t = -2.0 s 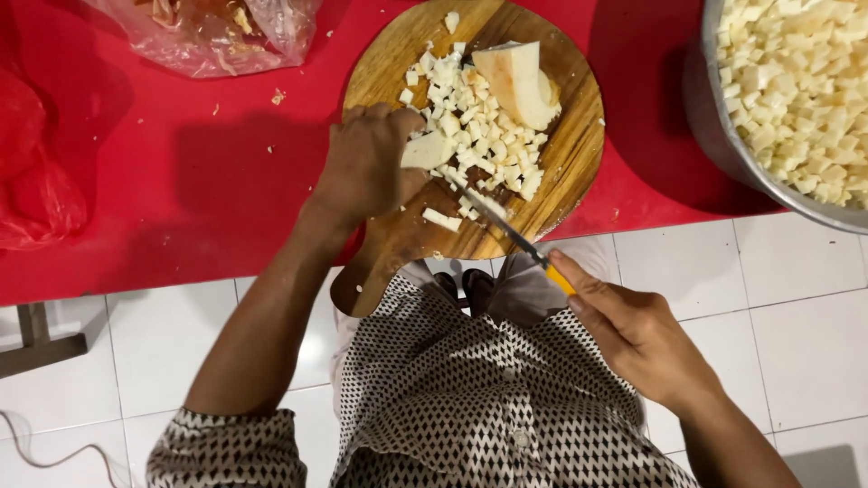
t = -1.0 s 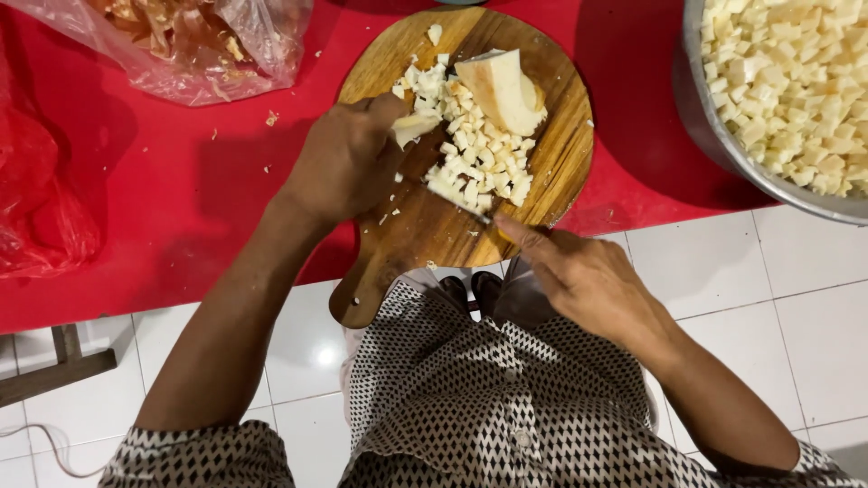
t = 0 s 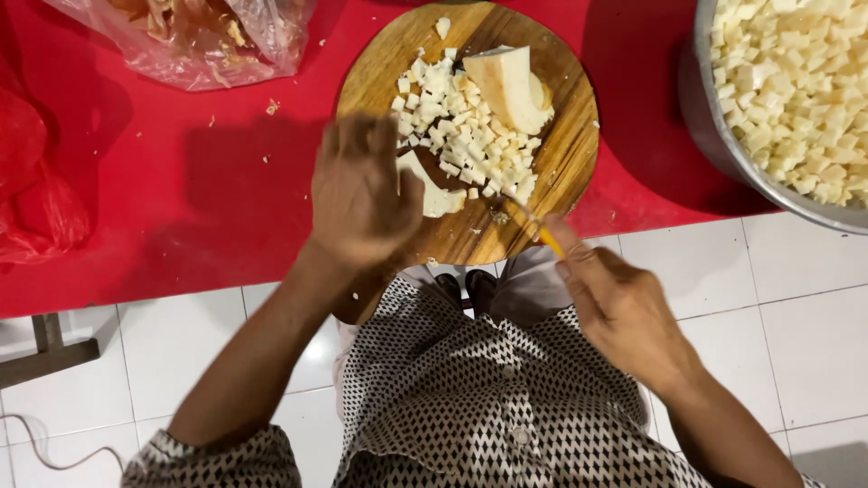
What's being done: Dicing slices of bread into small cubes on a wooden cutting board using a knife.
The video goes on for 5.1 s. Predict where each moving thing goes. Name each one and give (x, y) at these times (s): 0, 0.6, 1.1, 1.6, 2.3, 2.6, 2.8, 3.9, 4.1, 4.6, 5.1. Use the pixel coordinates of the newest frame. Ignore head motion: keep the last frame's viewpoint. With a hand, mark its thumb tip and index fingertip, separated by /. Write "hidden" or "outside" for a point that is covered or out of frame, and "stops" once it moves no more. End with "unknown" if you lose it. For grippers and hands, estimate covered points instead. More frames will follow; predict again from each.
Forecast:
yellow-handled knife: (526, 214) (499, 210) (474, 228) (464, 230) (458, 231) (455, 223) (455, 232) (487, 218) (506, 213) (496, 239) (484, 241)
flat white bread slice: (430, 191) (434, 195) (426, 207) (429, 209) (424, 210) (422, 205) (423, 208) (434, 208) (439, 210) stops
left hand: (391, 165)/(396, 112) (420, 189)/(421, 162) (421, 221)/(402, 183) (425, 223)/(405, 186) (422, 221)/(402, 196) (412, 221)/(400, 192) (415, 218)/(399, 201) (405, 230)/(429, 181) (414, 228)/(446, 194) (436, 240)/(442, 191) (436, 233)/(436, 191)
right hand: (565, 277)/(559, 222) (543, 280)/(535, 227) (531, 303)/(513, 251) (524, 293)/(494, 244) (515, 287)/(485, 240) (503, 279)/(483, 226) (508, 289)/(482, 239) (538, 281)/(520, 230) (554, 284)/(536, 233) (544, 318)/(528, 262) (530, 314)/(515, 259)

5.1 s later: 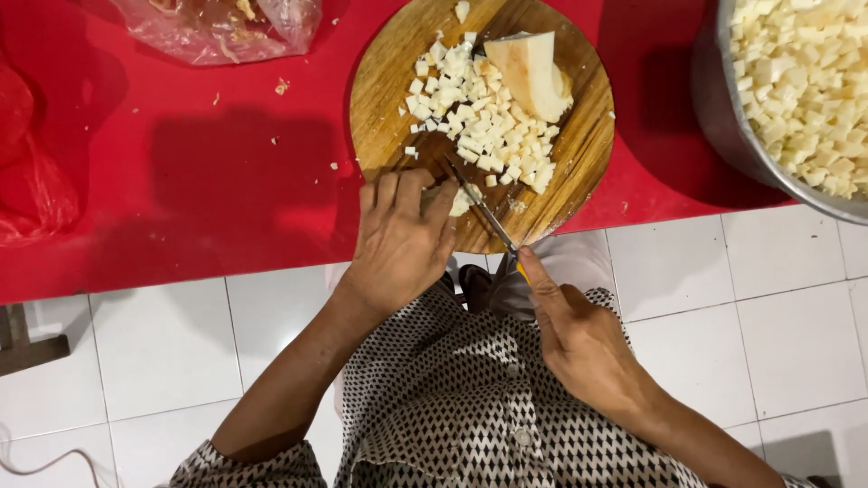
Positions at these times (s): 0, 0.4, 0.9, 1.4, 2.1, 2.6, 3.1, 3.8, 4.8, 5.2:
yellow-handled knife: (499, 232) (494, 224) (487, 220) (481, 225) (467, 240) (464, 230) (463, 221) (489, 205) (495, 221) (514, 182)
flat white bread slice: (461, 202) (456, 200) (448, 201) (434, 209) (425, 209) (420, 203) (417, 204) hidden hidden hidden
large bread chunk with crust: (529, 75) (529, 75) (529, 75) (529, 75) (529, 75) (529, 75) (529, 75) (529, 75) (563, 62) (493, 77)
small pile of diced bread cubes: (483, 115) (483, 115) (483, 115) (483, 115) (483, 115) (483, 115) (483, 115) (483, 115) (483, 115) (535, 135)
left hand: (450, 223)/(452, 181) (447, 219)/(445, 179) (440, 228)/(437, 182) (435, 234)/(424, 176) (426, 221)/(415, 189) (425, 217)/(415, 188) (418, 217)/(411, 196) (427, 181)/(431, 170) (560, 95)/(551, 59) (481, 94)/(473, 62)
right hand: (543, 306)/(532, 250) (539, 304)/(518, 244) (529, 307)/(511, 244) (519, 299)/(501, 241) (513, 313)/(500, 254) (510, 298)/(486, 241) (507, 288)/(484, 233) (525, 263)/(516, 200) (528, 253)/(503, 215) (551, 215)/(528, 174)

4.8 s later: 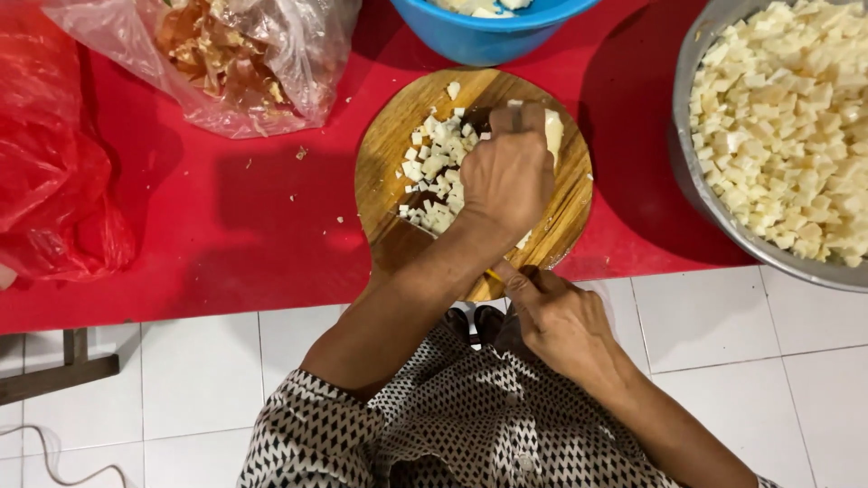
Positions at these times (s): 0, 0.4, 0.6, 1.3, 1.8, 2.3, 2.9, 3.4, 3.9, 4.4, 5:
yellow-handled knife: (486, 270) (500, 235) (501, 220) (505, 210) (552, 209) (565, 231) (554, 247) (533, 245) (534, 263) (534, 283) (524, 254)
large bread chunk with crust: (538, 133) (461, 155) (418, 215) (447, 240) (450, 259) (450, 259) (445, 235) (460, 237) (444, 234) (451, 233) (441, 242)
small pile of diced bread cubes: (441, 165) (508, 198) (477, 167) (478, 160) (504, 176) (490, 173) (480, 162) stops
left hand: (538, 161)/(530, 129) (452, 168)/(445, 142) (404, 217)/(397, 176) (439, 215)/(440, 180) (488, 177)/(477, 131) (457, 187)/(484, 122) (453, 248)/(408, 210) (450, 243)/(436, 200) (439, 218)/(423, 195) (451, 230)/(428, 193) (432, 247)/(407, 217)
right hand: (517, 300)/(493, 265) (534, 266)/(512, 228) (538, 254)/(518, 217) (550, 257)/(538, 224) (592, 261)/(594, 226) (591, 281)/(596, 240) (579, 295)/(578, 262) (567, 306)/(556, 262) (566, 314)/(559, 278) (564, 331)/(556, 302) (536, 315)/(528, 286)

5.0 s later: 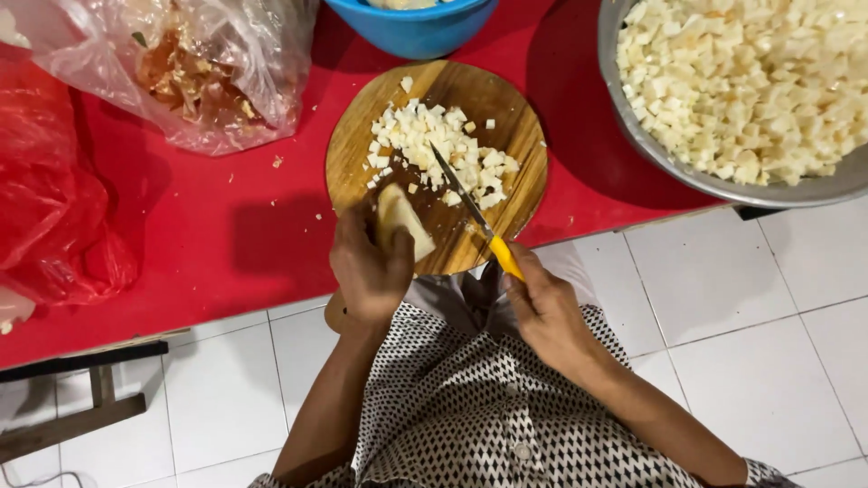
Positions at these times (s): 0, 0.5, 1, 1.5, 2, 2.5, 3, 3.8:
yellow-handled knife: (484, 226) (452, 240) (472, 231) (442, 256) (440, 250) (442, 246) (440, 244) (440, 235)
left hand: (400, 233)/(373, 207) (405, 229)/(376, 189) (424, 234)/(374, 187) (424, 246)/(377, 196) (416, 250)/(381, 196) (411, 253)/(383, 193) (412, 251)/(385, 192) (410, 237)/(367, 189)
right hand: (502, 281)/(493, 256) (482, 298)/(488, 270) (494, 289)/(496, 276) (480, 308)/(477, 288) (484, 311)/(476, 291) (464, 303)/(477, 291) (463, 291)/(476, 291) (471, 291)/(478, 282)

